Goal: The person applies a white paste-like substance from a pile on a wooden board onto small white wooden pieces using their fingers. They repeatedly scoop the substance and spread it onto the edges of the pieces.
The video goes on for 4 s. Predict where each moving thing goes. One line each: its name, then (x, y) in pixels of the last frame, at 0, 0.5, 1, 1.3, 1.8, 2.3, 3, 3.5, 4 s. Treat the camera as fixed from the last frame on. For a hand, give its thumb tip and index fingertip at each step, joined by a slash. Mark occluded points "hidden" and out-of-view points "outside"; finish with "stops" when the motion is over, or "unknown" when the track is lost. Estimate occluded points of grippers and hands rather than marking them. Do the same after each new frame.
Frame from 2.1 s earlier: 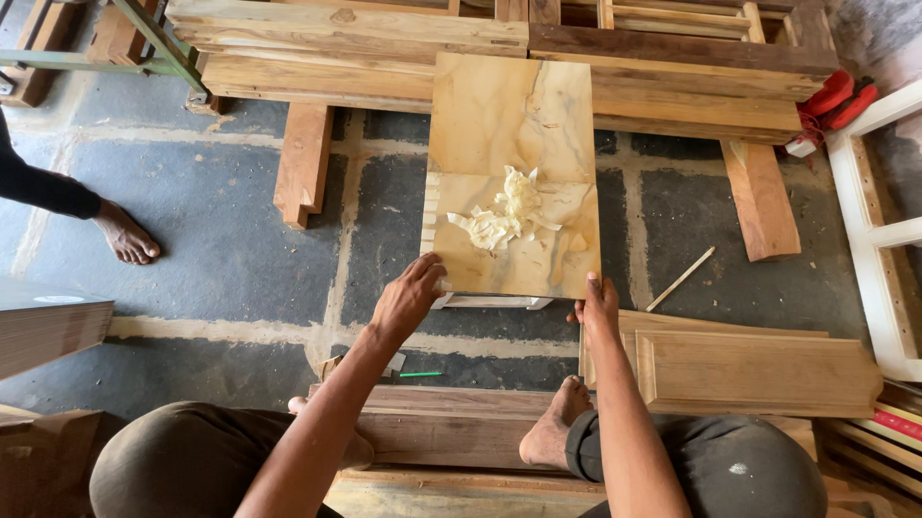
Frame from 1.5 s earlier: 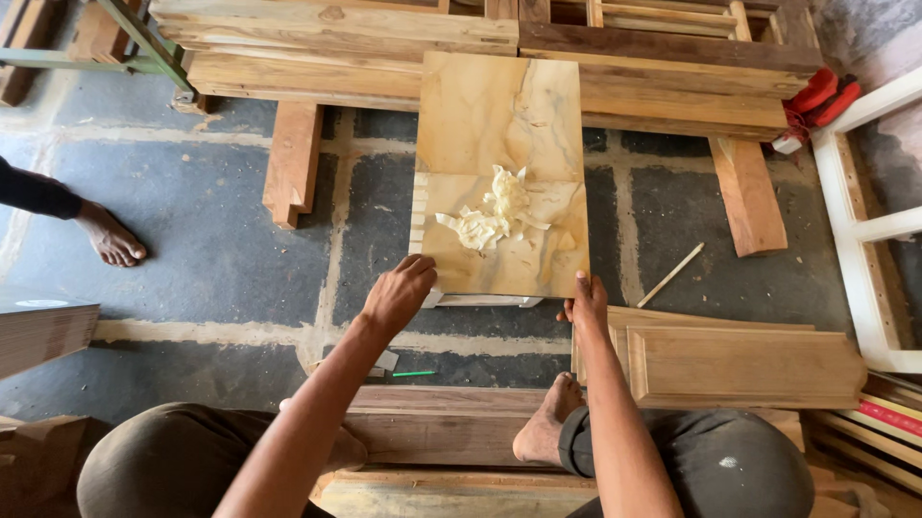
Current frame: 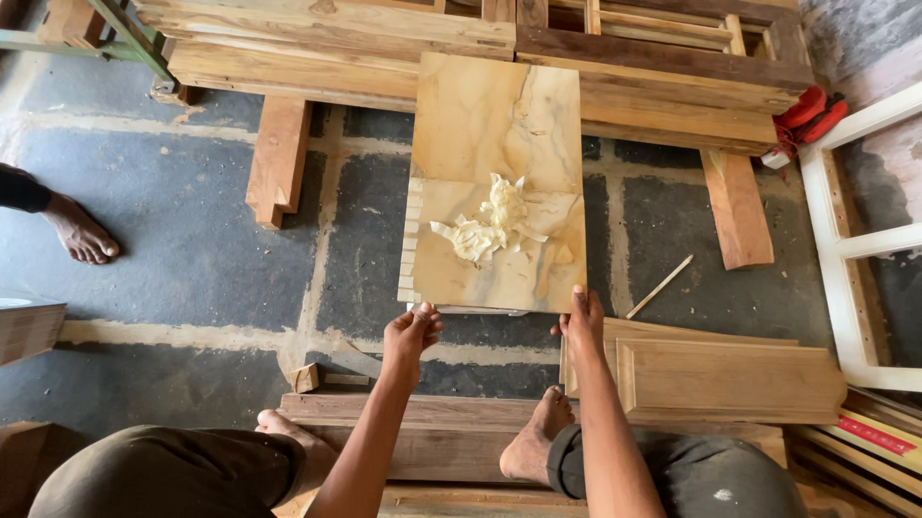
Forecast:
left hand: (424, 306)/(434, 315) (414, 317)/(418, 321) (463, 229)/(471, 213) (469, 266)/(475, 240) (421, 309)/(417, 293) (414, 311)/(418, 290) (413, 312)/(414, 287) (403, 295)/(413, 287) (413, 301)/(418, 293)

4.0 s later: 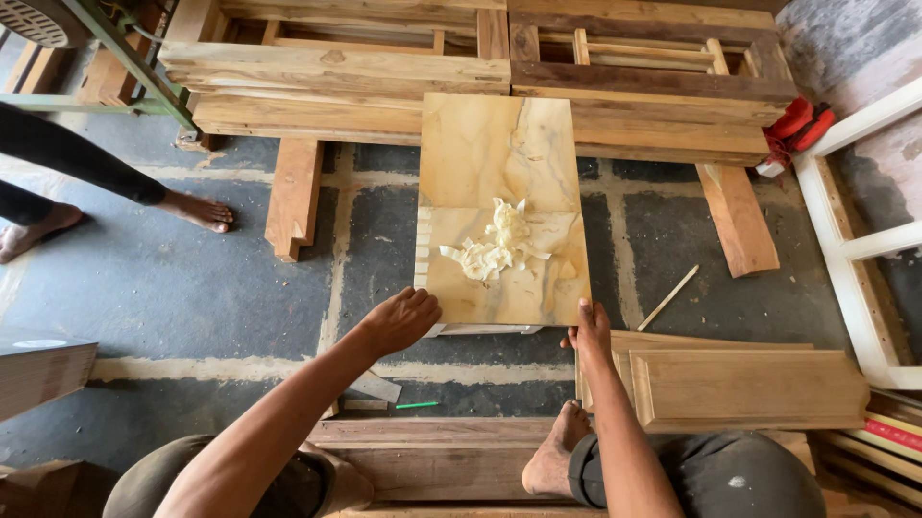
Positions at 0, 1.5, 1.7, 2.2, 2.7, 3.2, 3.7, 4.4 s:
small strip of masking tape: hidden (413, 326) (415, 325) (419, 327) (397, 396) (430, 254) hidden hidden
left hand: (425, 316)/(429, 308) (417, 326)/(428, 335) (418, 326)/(430, 335) (422, 330)/(437, 335) (402, 392)/(410, 401) (428, 265)/(426, 254) (460, 289)/(468, 281) (438, 211)/(433, 233)
right hand: (584, 296)/(577, 310) (582, 299)/(573, 312) (583, 298)/(573, 312) (586, 298)/(576, 311) (585, 295)/(576, 307) (582, 296)/(572, 310) (580, 298)/(571, 312) (577, 310)/(548, 325)

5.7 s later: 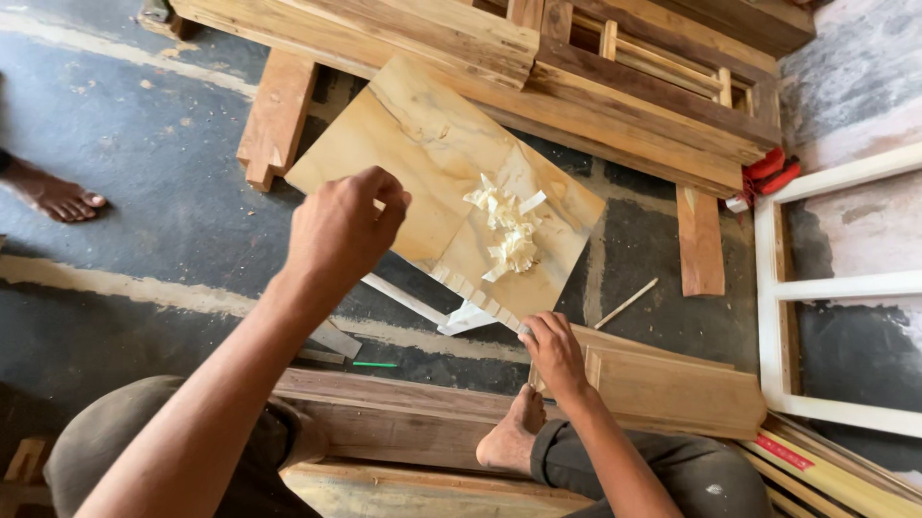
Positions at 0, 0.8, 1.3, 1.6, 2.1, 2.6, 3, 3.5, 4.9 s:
small strip of masking tape: hidden hidden hidden hidden hidden (523, 346) (497, 354) (525, 261) hidden
left hand: (404, 195)/(393, 199) (389, 182)/(380, 185) (389, 182)/(379, 187) (390, 187)/(381, 187) (393, 186)/(383, 186) (392, 190)/(386, 192) (392, 193)/(389, 191) (386, 179)/(381, 179) (417, 197)/(402, 209)
right hand: (522, 339)/(525, 322) (522, 342)/(529, 330) (526, 341)/(529, 326) (533, 334)/(530, 324) (536, 337)/(537, 332) (524, 360)/(527, 362) (503, 375)/(504, 381) (527, 254)/(533, 264) (536, 350)/(537, 333)

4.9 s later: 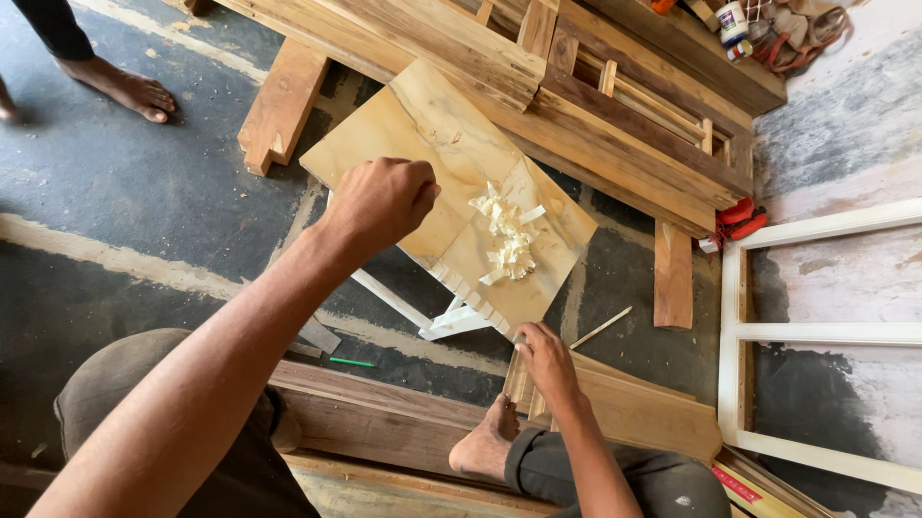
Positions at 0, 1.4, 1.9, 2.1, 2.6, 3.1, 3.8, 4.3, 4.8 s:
small strip of masking tape: hidden (523, 350) (520, 255) (528, 253) hidden hidden hidden hidden hidden
left hand: (433, 185)/(416, 196) (436, 184)/(421, 191) (447, 167)/(417, 184) (431, 160)/(405, 178) (437, 162)/(421, 172) (440, 167)/(421, 179) (438, 170)/(425, 176) stops
right hand: (517, 347)/(520, 332) (528, 361)/(533, 359) (516, 254)/(523, 256) (524, 257)/(542, 255) (515, 330)/(516, 313) (514, 329)/(514, 311) (515, 323)/(514, 311) (509, 319)/(510, 314) (483, 361)/(488, 359)

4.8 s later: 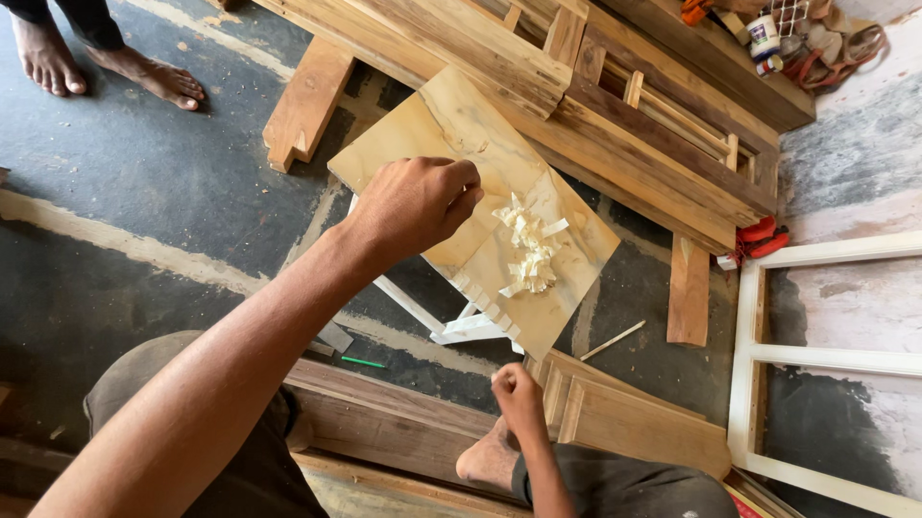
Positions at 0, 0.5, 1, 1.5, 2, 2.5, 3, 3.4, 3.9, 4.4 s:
small strip of masking tape: (517, 347) (517, 347) (513, 341) (518, 332) (494, 356) (541, 280) hidden hidden hidden hidden
right hand: (494, 377)/(500, 375) (523, 353)/(516, 354) (511, 342)/(510, 352) (515, 333)/(516, 339) (491, 369)/(488, 370) (546, 292)/(545, 280) (529, 311)/(546, 273) (519, 345)/(521, 314) (516, 340)/(522, 322) (525, 330)/(521, 317)

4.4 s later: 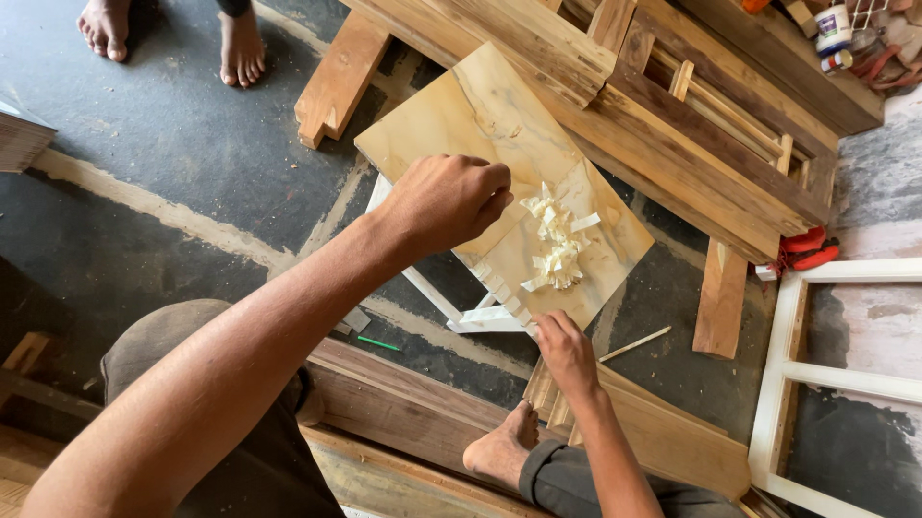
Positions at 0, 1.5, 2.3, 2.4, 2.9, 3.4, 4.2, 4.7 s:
small strip of masking tape: (532, 328) (482, 351) hidden hidden hidden hidden hidden hidden
right hand: (540, 329)/(537, 315) (491, 360)/(496, 367) (534, 312)/(551, 299) (520, 340)/(535, 313) (523, 330)/(530, 318) (534, 325)/(539, 306) (530, 318)/(530, 309) (539, 324)/(543, 322)

